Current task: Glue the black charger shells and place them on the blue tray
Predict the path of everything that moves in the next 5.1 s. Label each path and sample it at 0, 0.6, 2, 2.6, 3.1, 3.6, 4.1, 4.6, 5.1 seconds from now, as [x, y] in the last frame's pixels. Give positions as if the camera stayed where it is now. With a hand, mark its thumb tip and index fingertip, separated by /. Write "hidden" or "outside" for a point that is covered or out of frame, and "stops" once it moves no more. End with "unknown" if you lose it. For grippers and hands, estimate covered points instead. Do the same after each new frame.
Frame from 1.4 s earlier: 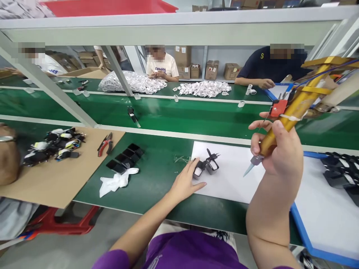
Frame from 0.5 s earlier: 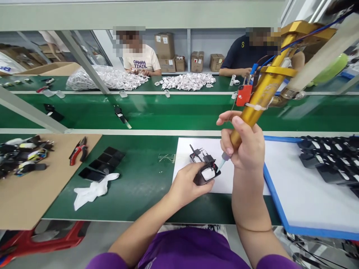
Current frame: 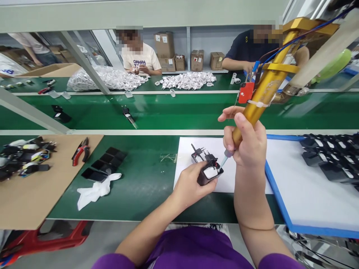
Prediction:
gold glue dispenser: [260, 102] [260, 103] [257, 100] [259, 99] [254, 97] [251, 98] [255, 100] stops
black charger shell: [210, 172] [223, 169] [189, 140] stops
black charger shell: [199, 155] [199, 155] [199, 155] [197, 162] [194, 166] [200, 169] [203, 171] [214, 170] [219, 168]
left hand: [212, 179]/[210, 163] [226, 178]/[222, 165] [189, 147]/[187, 137] [200, 171]/[206, 150] [196, 173]/[196, 161] [203, 177]/[199, 166] [209, 179]/[205, 167] [218, 177]/[213, 164] [226, 176]/[218, 163]
right hand: [237, 113]/[227, 114] [235, 117]/[230, 124] [236, 116]/[237, 114] [237, 112]/[240, 110] [232, 114]/[231, 106] [233, 114]/[221, 110] [235, 111]/[230, 123] [236, 112]/[222, 111] [239, 111]/[222, 114]

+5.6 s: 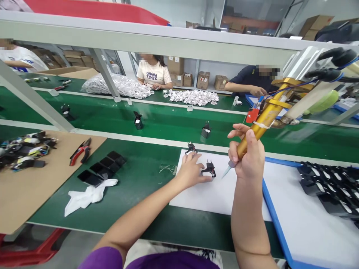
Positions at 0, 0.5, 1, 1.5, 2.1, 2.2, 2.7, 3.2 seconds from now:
black charger shell: [206, 130] [214, 128] [191, 154] [182, 186] [185, 183] [189, 182] [219, 175] [218, 173]
left hand: [211, 176]/[204, 168] [218, 135]/[212, 127] [197, 170]/[196, 154] [190, 193]/[195, 175] [190, 194]/[186, 182] [192, 192]/[190, 181] [211, 186]/[211, 174] [213, 188]/[210, 176]
right hand: [249, 129]/[235, 128] [246, 129]/[235, 127] [243, 130]/[235, 130] [244, 132]/[237, 133] [244, 131]/[235, 131] [243, 131]/[235, 131] [241, 133]/[232, 133] [245, 133]/[232, 133]

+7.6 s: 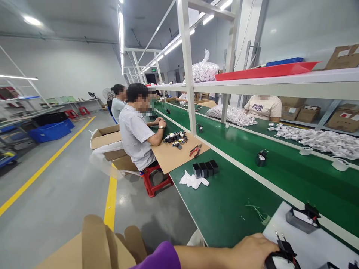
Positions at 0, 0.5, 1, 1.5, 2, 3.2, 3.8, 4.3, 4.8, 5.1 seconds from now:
black charger shell: [282, 259] [289, 258] [296, 258] outside outside [319, 231] [341, 242] stops
black charger shell: [261, 158] [261, 158] [261, 158] [261, 158] [261, 158] [261, 158] [325, 177] outside [316, 249] [300, 244]

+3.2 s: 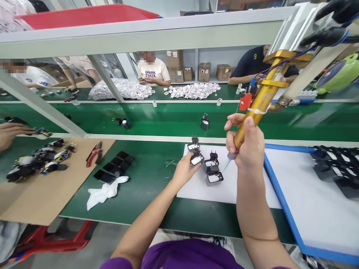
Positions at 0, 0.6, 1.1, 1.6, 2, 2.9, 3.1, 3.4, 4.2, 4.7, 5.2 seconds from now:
black charger shell: [196, 159] [203, 157] stops
black charger shell: [205, 123] [208, 120] [212, 119] [188, 177] [186, 179] [213, 180] [214, 180] [217, 179] [217, 178] [216, 189] [217, 190]
black charger shell: [123, 123] [123, 123] [123, 123] [123, 123] [123, 123] [123, 123] [123, 123] [123, 123] [123, 123] [123, 123] [187, 126]
right hand: [249, 117]/[230, 119] [245, 116]/[231, 116] [245, 114]/[231, 117] [244, 117]/[229, 119] [245, 117]/[229, 119] [242, 123]/[228, 135] [243, 122]/[227, 133] [245, 123]/[224, 126] [255, 121]/[227, 123] [252, 117]/[229, 121] [248, 118]/[228, 119]

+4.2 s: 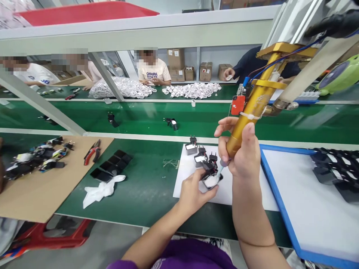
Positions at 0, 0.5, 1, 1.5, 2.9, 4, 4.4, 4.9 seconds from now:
black charger shell: [211, 180] [212, 190] stops
black charger shell: [173, 124] [173, 124] [185, 126] [182, 124] [198, 183] [216, 181] [193, 172] [184, 177]
left hand: [214, 187]/[209, 174] [211, 201]/[208, 183] [189, 132]/[185, 129] [184, 131]/[182, 127] [210, 191]/[204, 176] [226, 188]/[217, 176] [203, 175]/[195, 168] [190, 185]/[189, 174]
right hand: [249, 123]/[221, 124] [247, 118]/[224, 122] [243, 119]/[224, 120] [243, 117]/[226, 118] [237, 125]/[220, 126] [239, 127]/[223, 141] [248, 124]/[220, 125] [243, 123]/[222, 125]

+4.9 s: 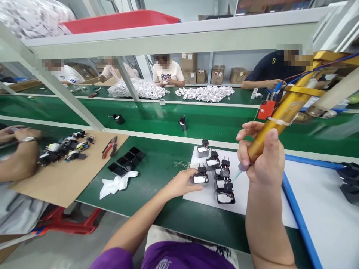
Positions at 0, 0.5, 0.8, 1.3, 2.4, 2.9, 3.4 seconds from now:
black charger shell: [183, 123] [187, 123] [188, 123] [196, 198] [204, 198] [224, 204] hidden
left hand: [201, 186]/[200, 175] [193, 129]/[184, 121] [192, 129]/[187, 124] [193, 215]/[198, 190] [205, 206]/[198, 194] [212, 199]/[211, 184] [219, 198]/[215, 181]
right hand: [273, 128]/[245, 128] [266, 127]/[243, 126] [267, 125]/[246, 125] [265, 126]/[248, 126] [262, 128]/[247, 127] [258, 136]/[240, 132] [263, 135]/[246, 146]

